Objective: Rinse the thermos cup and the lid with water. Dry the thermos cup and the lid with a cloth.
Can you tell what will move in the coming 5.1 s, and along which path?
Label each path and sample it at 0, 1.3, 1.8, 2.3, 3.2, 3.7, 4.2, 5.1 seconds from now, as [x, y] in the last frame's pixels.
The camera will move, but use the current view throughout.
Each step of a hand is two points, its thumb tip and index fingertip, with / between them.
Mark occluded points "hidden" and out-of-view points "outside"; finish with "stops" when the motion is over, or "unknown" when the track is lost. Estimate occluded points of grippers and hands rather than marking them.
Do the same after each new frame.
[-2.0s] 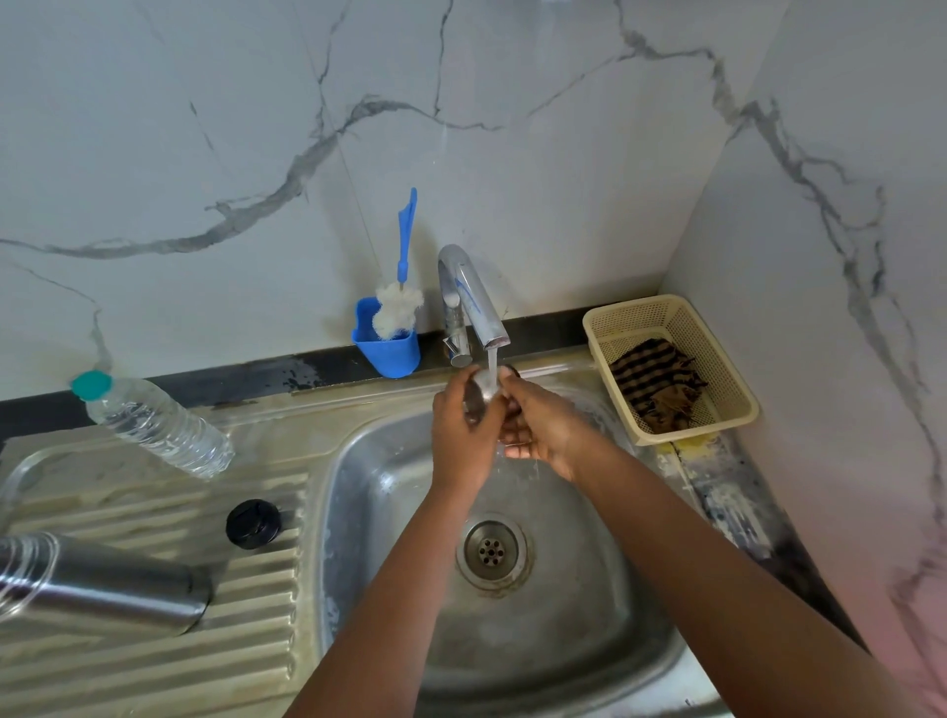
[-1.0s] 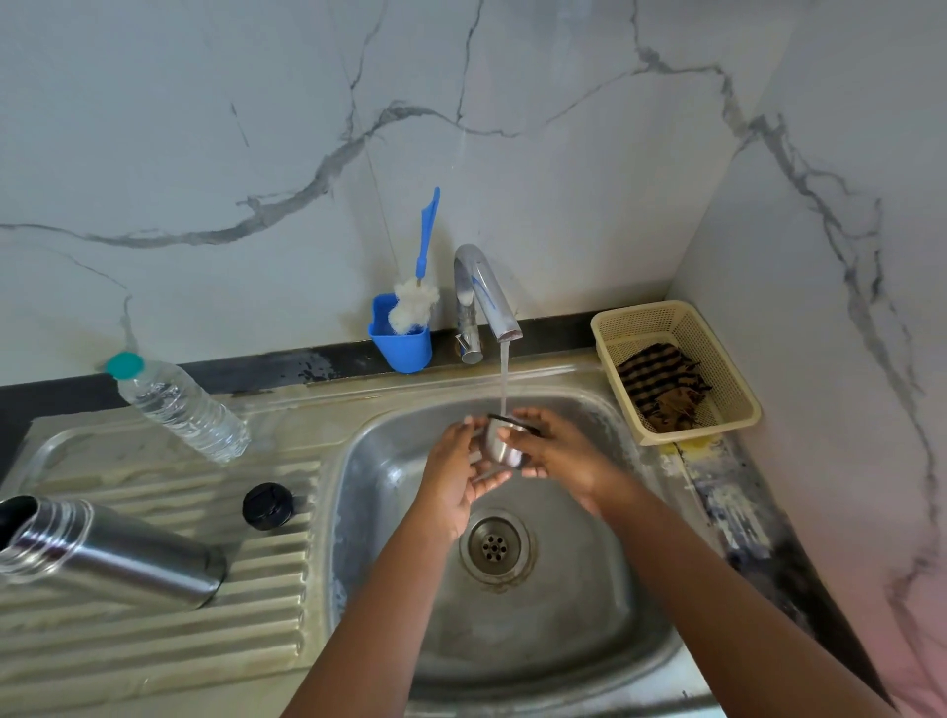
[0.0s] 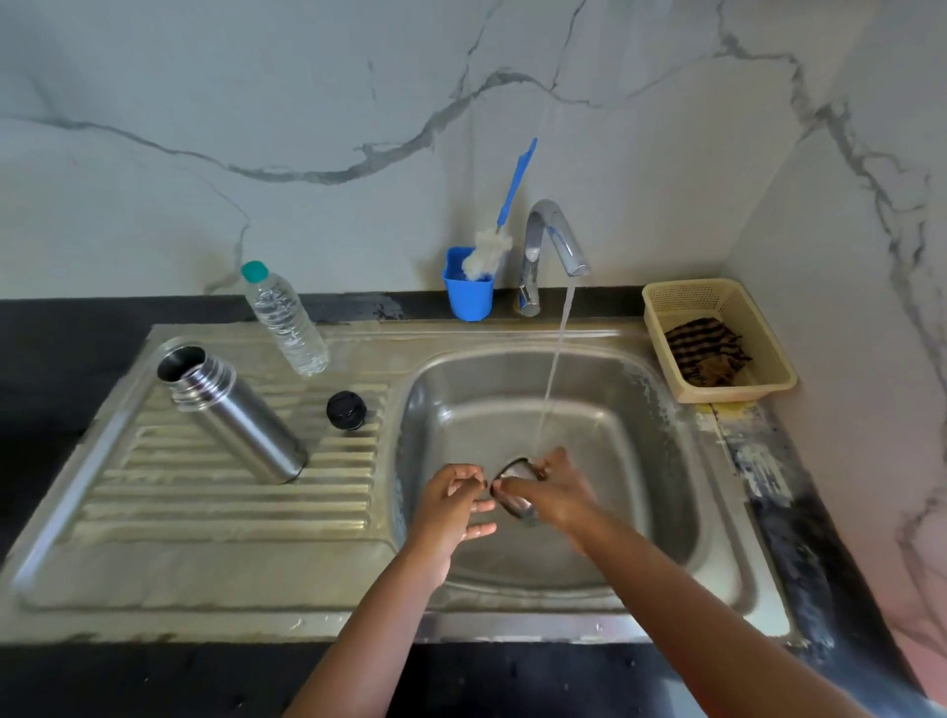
small steel thermos cup lid: [516, 489] [341, 487] [329, 486] stops
left hand: [478, 478]/[484, 475] [336, 474]/[327, 450] [502, 374]/[503, 354] [537, 328]/[527, 294] [535, 371]/[537, 352] [549, 446]/[561, 407] [697, 362]/[698, 347] [684, 329]/[692, 330]
right hand: [494, 483]/[532, 471] [381, 482]/[365, 442] [581, 354]/[574, 343] [550, 296]/[535, 278] [561, 348]/[558, 336] [602, 462]/[592, 451] [724, 335]/[717, 326] [733, 318]/[733, 309]

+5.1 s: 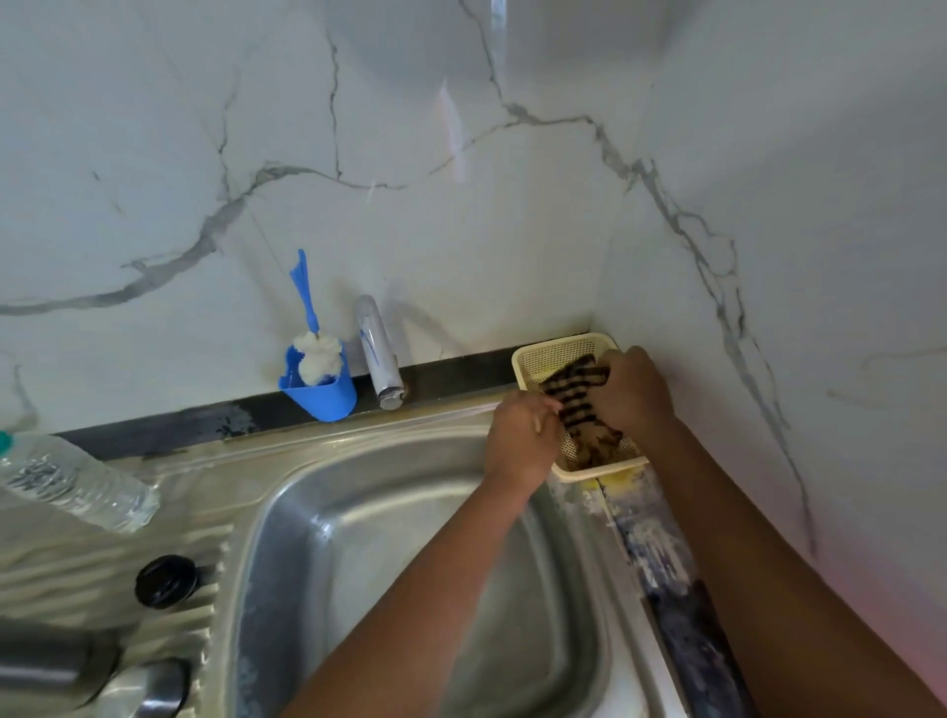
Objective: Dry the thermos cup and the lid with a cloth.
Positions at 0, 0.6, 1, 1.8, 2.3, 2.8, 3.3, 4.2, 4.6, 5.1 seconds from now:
stainless steel thermos flask: [44, 666] [44, 666] [44, 666] [44, 666] [44, 666] [44, 666] [44, 666] outside [6, 552] [366, 553]
brown and black checked cloth: [582, 407] [431, 521] [403, 615] [297, 626] [252, 642] [230, 636] [221, 663] [276, 656] [314, 639] [400, 573]
left hand: [548, 410]/[559, 408] [421, 515]/[409, 499] [388, 615]/[374, 589] [247, 636]/[233, 615] [195, 654]/[185, 632] [149, 632]/[137, 619] [131, 670]/[103, 659] outside outside [222, 613]/[244, 626]
right hand: [601, 385]/[601, 372] [459, 620]/[441, 551] [400, 632]/[396, 584] outside/[278, 599] [198, 698]/[235, 607] outside/[170, 676] [157, 689]/[184, 663] [218, 704]/[239, 665] [258, 686]/[291, 645] [361, 653]/[339, 586]

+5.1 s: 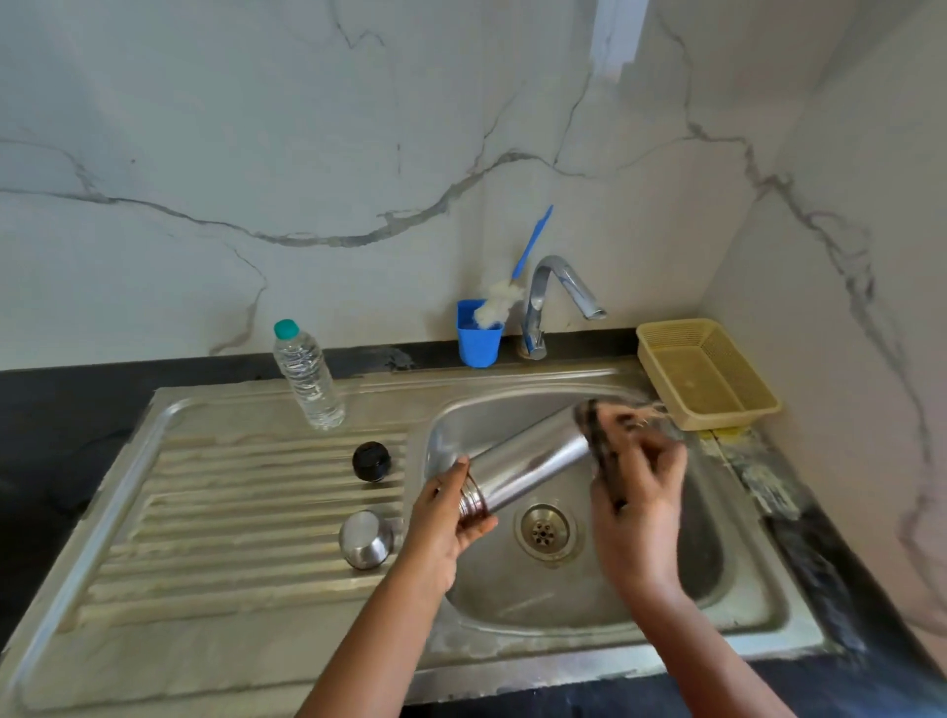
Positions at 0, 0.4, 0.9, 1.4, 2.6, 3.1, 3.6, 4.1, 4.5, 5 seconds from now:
stainless steel thermos flask: [533, 457] [536, 458] [553, 453] [559, 469] [565, 494] [535, 477] [558, 418] [572, 425] [572, 473] [561, 483]
brown and black checked cloth: [614, 437] [606, 417] [598, 420] [581, 434] [588, 452] [600, 417] [579, 417] [623, 446] [571, 452] [592, 444]
left hand: [470, 457]/[472, 478] [478, 459]/[482, 476] [493, 457]/[501, 479] [507, 461]/[513, 484] [562, 520]/[529, 446] [461, 469]/[469, 479] [476, 451]/[496, 464] [496, 460]/[514, 472] [479, 476]/[498, 493] [493, 365]/[503, 368]
right hand: [604, 473]/[608, 414] [625, 473]/[599, 414] [617, 467]/[596, 423] [597, 496]/[579, 433] [606, 464]/[571, 440] [616, 459]/[601, 405] [591, 471]/[572, 425] [600, 479]/[637, 421] [659, 452]/[595, 436] [608, 498]/[570, 433]

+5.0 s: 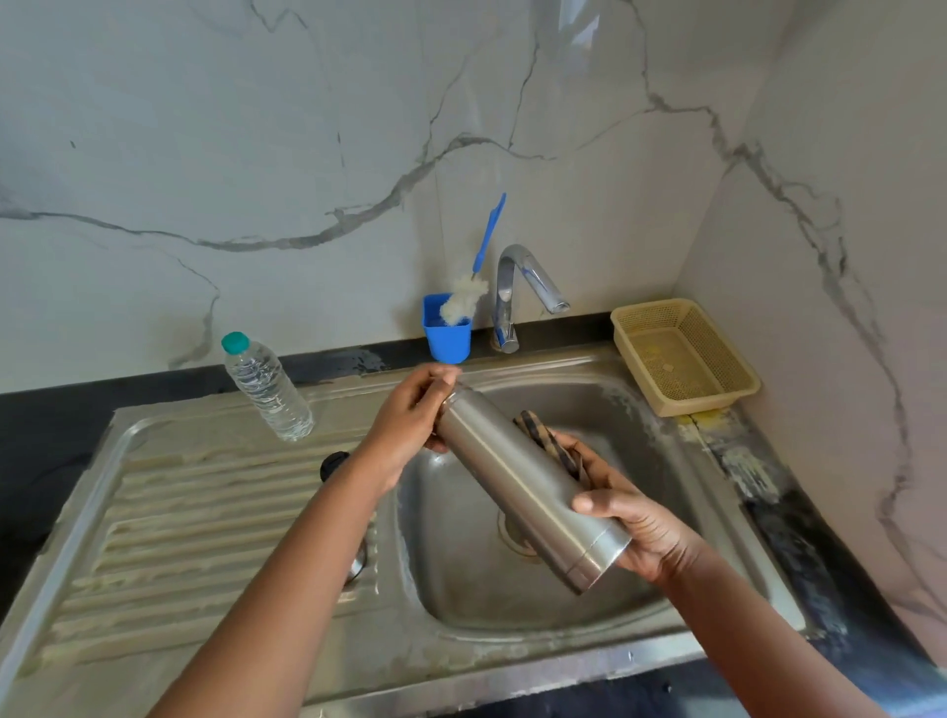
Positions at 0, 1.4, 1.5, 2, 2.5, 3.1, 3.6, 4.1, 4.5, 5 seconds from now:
stainless steel thermos flask: [528, 486] [522, 459] [526, 462] [521, 455] [492, 432] [477, 426] [481, 447] [477, 442] [502, 434] [514, 449]
brown and black checked cloth: [552, 449] [588, 477] [590, 488] [524, 390] [583, 478] [501, 442] [477, 344] [493, 433] [492, 352] [513, 374]
left hand: [448, 369]/[460, 371] [479, 402]/[484, 368] [489, 387]/[494, 359] [501, 395]/[478, 378] [448, 386]/[452, 371] [466, 383]/[475, 388] [452, 398]/[490, 406] [458, 390]/[502, 410] [466, 396]/[500, 401] [491, 409]/[516, 411]
right hand: [566, 508]/[532, 436] [566, 523]/[546, 450] [565, 539]/[547, 460] [496, 426]/[514, 357] [548, 542]/[570, 446] [502, 541]/[482, 417] [490, 366]/[485, 321] [508, 484]/[493, 427] [507, 392]/[488, 346] [531, 414]/[516, 366]

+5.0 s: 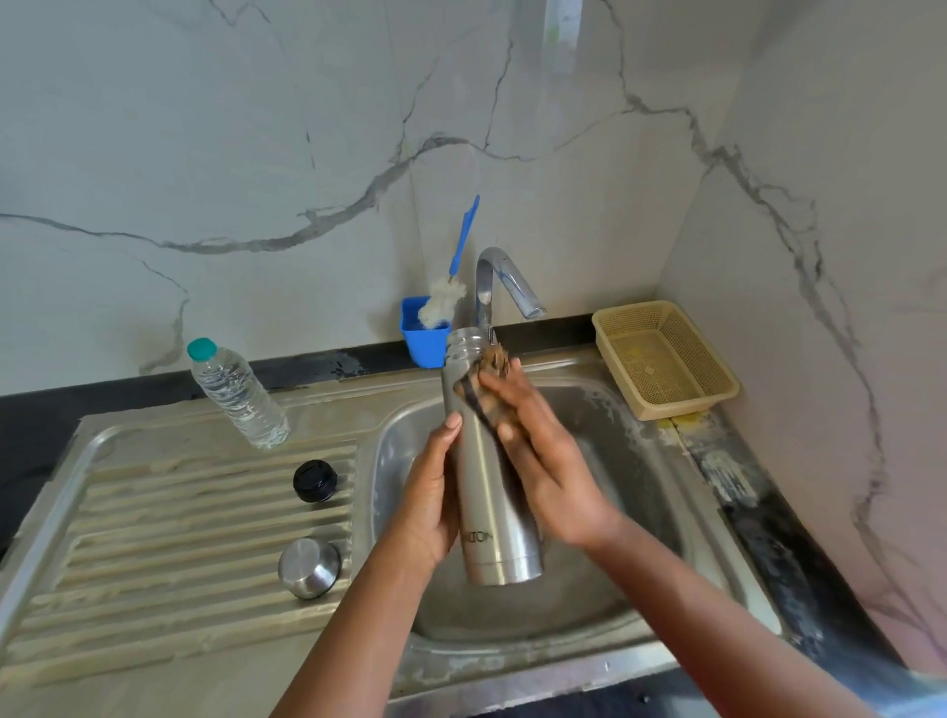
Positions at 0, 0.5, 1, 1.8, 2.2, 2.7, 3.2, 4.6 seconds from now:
stainless steel thermos flask: [488, 459] [457, 457] [475, 450] [468, 447] [489, 448] [481, 476] [490, 483] [504, 511]
brown and black checked cloth: [485, 383] [487, 497] [470, 373] [513, 546] [591, 479] [561, 416] [569, 406] [584, 505]
left hand: [463, 419]/[491, 419] [448, 405]/[492, 437] [444, 403]/[489, 403] [493, 437]/[443, 402] [520, 461]/[481, 411] [520, 506]/[505, 437] [547, 482]/[521, 428] [556, 537]/[507, 469]
right hand: [503, 424]/[488, 375] [527, 544]/[490, 498] [507, 408]/[487, 367] [550, 515]/[519, 500] [621, 490]/[624, 442] [595, 442]/[560, 400] [606, 456]/[563, 422] [608, 486]/[594, 455]

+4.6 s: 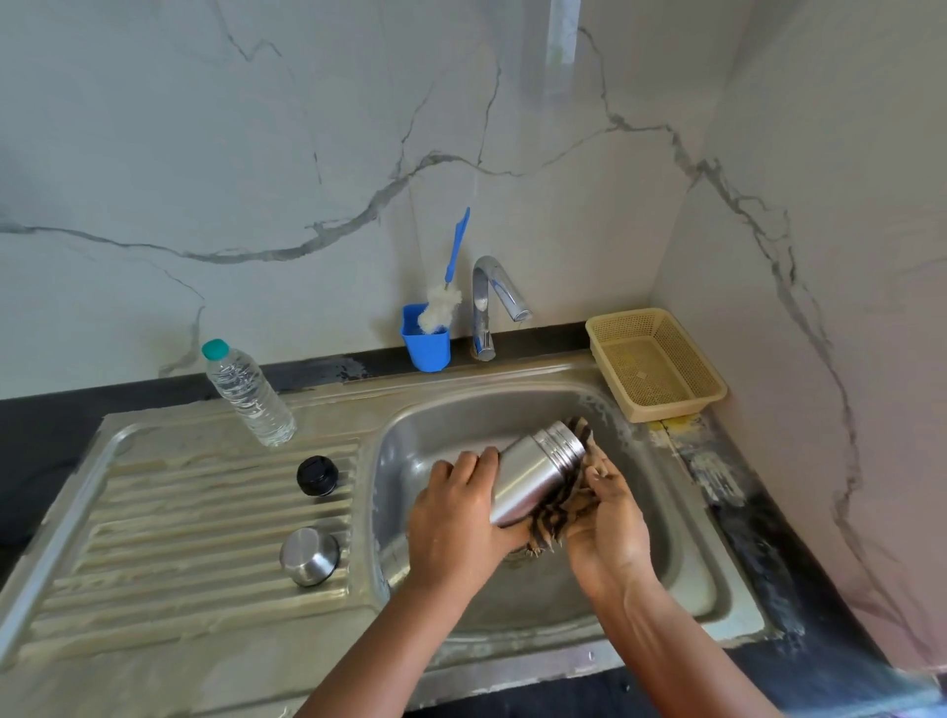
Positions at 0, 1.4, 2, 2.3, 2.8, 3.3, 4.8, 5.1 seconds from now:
stainless steel thermos flask: [488, 500] [500, 535] [508, 529] [502, 528] [521, 450] [527, 453] [171, 514] [169, 516]
brown and black checked cloth: [565, 496] [595, 479] [607, 417] [596, 453] [569, 493] [560, 535] [465, 567] [466, 564]
left hand: [536, 525]/[493, 461] [542, 565]/[497, 507] [544, 559]/[503, 491] [548, 538]/[515, 484] [557, 446]/[515, 413] [558, 481]/[512, 420] [210, 519]/[163, 491] [220, 519]/[154, 489]
right hand: [587, 478]/[575, 449] [607, 463]/[591, 452] [644, 437]/[608, 415] [624, 473]/[582, 457] [573, 478]/[558, 449] [582, 525]/[569, 495] [480, 560]/[484, 531] [479, 558]/[483, 530]

